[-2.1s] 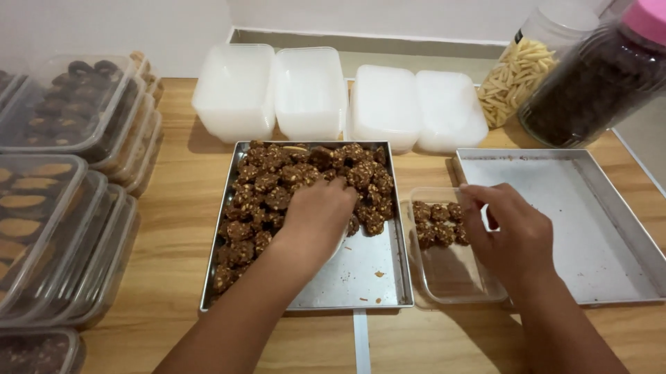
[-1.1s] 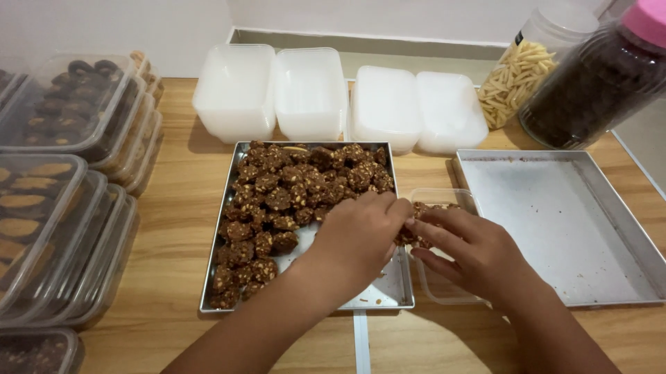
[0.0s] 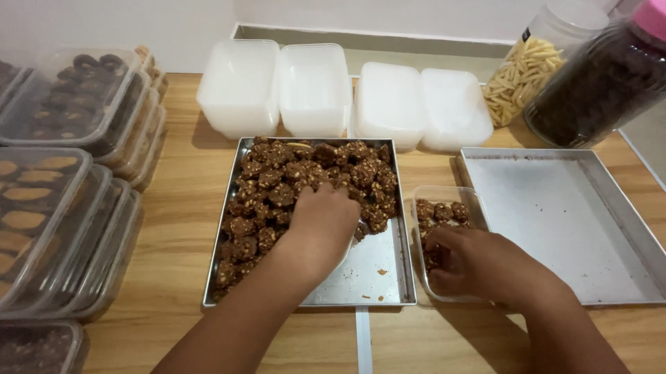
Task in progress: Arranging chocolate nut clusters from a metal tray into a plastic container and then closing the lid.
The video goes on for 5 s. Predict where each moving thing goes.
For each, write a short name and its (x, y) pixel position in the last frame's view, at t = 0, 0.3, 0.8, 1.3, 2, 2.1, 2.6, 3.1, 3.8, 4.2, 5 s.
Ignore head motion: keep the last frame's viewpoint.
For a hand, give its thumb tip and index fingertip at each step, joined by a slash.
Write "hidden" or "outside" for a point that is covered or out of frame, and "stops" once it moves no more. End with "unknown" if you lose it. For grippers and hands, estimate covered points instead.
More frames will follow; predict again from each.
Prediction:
clear plastic container: (457, 243) (457, 243) (457, 243) (457, 243) (457, 243) (457, 245) (448, 225) stops
chocolate nut cluster: (433, 258) (429, 253) (426, 254) (431, 244) stops
chocolate nut cluster: hidden hidden (361, 229) (421, 222) (486, 205) (485, 204) (451, 232) (441, 236) stops
left hand: (334, 230)/(341, 229) (352, 242)/(349, 225) (360, 243)/(348, 226) (428, 240)/(416, 215) (431, 305)/(418, 281) (431, 304)/(417, 283) (437, 281)/(422, 267) (439, 282)/(423, 269) (436, 253)/(414, 234) (341, 196)/(321, 178) (394, 228)/(402, 205)
right hand: (440, 278)/(436, 262) (435, 273)/(429, 252) (428, 270)/(423, 251) (437, 239)/(438, 211) (474, 217)/(486, 205) (475, 217)/(482, 201) (451, 245)/(445, 220) (445, 252)/(448, 237) (447, 249)/(441, 228) (444, 239)/(439, 216) (434, 233)/(435, 203)

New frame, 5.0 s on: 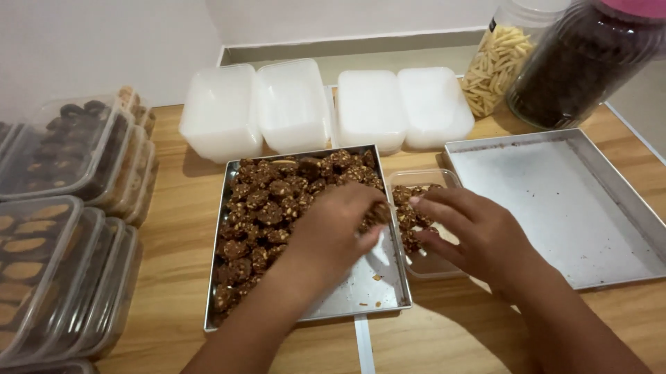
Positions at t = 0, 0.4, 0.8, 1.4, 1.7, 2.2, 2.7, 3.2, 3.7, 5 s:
chocolate nut cluster: (377, 214) (404, 228) (447, 216) (452, 234) (450, 234) stops
left hand: (377, 231)/(383, 208) (404, 251)/(414, 200) (410, 264)/(411, 226) (418, 280)/(406, 263) (417, 281)/(407, 264) (326, 215)/(309, 201) (292, 215)/(287, 195) (300, 202)/(293, 196) (322, 193)/(307, 204) (409, 274)/(398, 251)
right hand: (419, 232)/(414, 202) (411, 246)/(404, 222) (461, 233)/(444, 209) (473, 241)/(447, 228) (468, 240)/(452, 231) (451, 232)/(449, 223) (448, 222)/(445, 210) (450, 201)/(445, 200) (432, 213)/(432, 205) (424, 265)/(408, 264)

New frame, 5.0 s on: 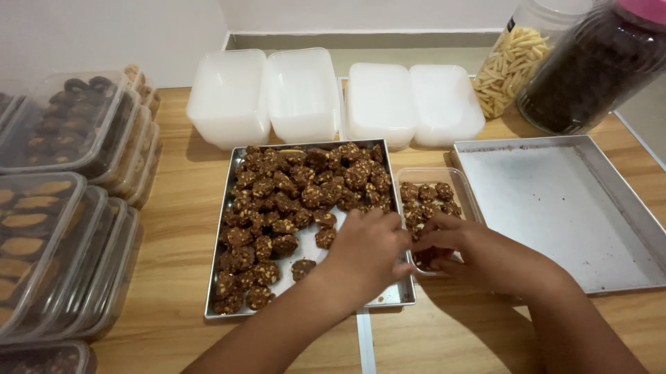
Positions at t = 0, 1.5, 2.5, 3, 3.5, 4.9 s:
chocolate nut cluster: hidden (312, 169) (437, 249) (442, 258) stops
left hand: (415, 270)/(404, 247) (329, 181)/(315, 164) (355, 245)/(338, 213) (309, 253)/(298, 250) (299, 242)/(313, 251) (363, 253)/(373, 227)
right hand: (430, 263)/(414, 261) (451, 209)/(442, 196) (443, 254)/(440, 246) (458, 262)/(455, 261) (452, 259)/(446, 261) (438, 227)/(438, 216)

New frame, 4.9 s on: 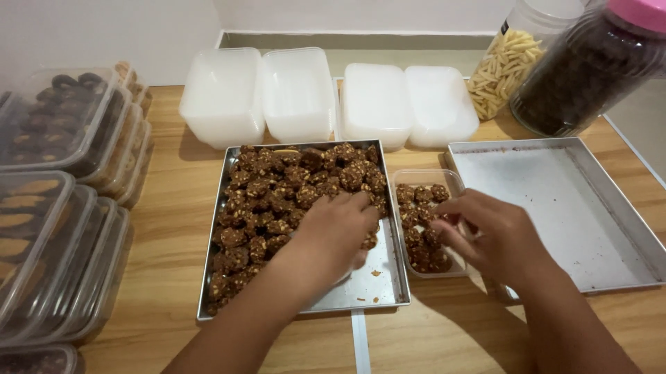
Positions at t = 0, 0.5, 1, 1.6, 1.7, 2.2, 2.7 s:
chocolate nut cluster: hidden (428, 231) (457, 252) (459, 256) stops
left hand: (360, 254)/(370, 229) (423, 264)/(417, 214) (411, 287)/(405, 266) (413, 285)/(407, 267) (413, 285)/(407, 266) (341, 210)/(318, 209) (260, 196)/(246, 199)
right hand: (435, 229)/(436, 217) (440, 247)/(434, 220) (468, 254)/(450, 251) (469, 253)/(460, 256) (468, 249)/(460, 257) (453, 225)/(461, 227) (456, 215)/(460, 215)

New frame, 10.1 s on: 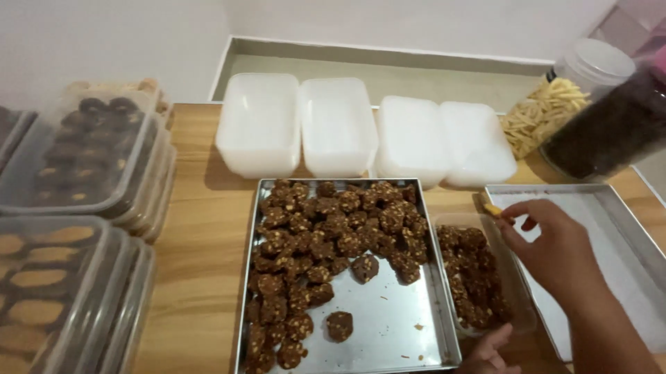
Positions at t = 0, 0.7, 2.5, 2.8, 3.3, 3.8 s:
thin golden biscuit piece: (493, 211) hidden (461, 231) (466, 256) (463, 256) (485, 233)
left hand: (498, 364)/(504, 328) (487, 368)/(495, 332) (487, 369)/(491, 332) (492, 355)/(497, 330) (494, 354)/(501, 326) (492, 363)/(504, 326)
right hand: (506, 227)/(507, 218) (490, 254)/(481, 228) (477, 241)/(474, 232) (473, 248)/(469, 257) (472, 247)/(468, 255) (504, 230)/(502, 234)

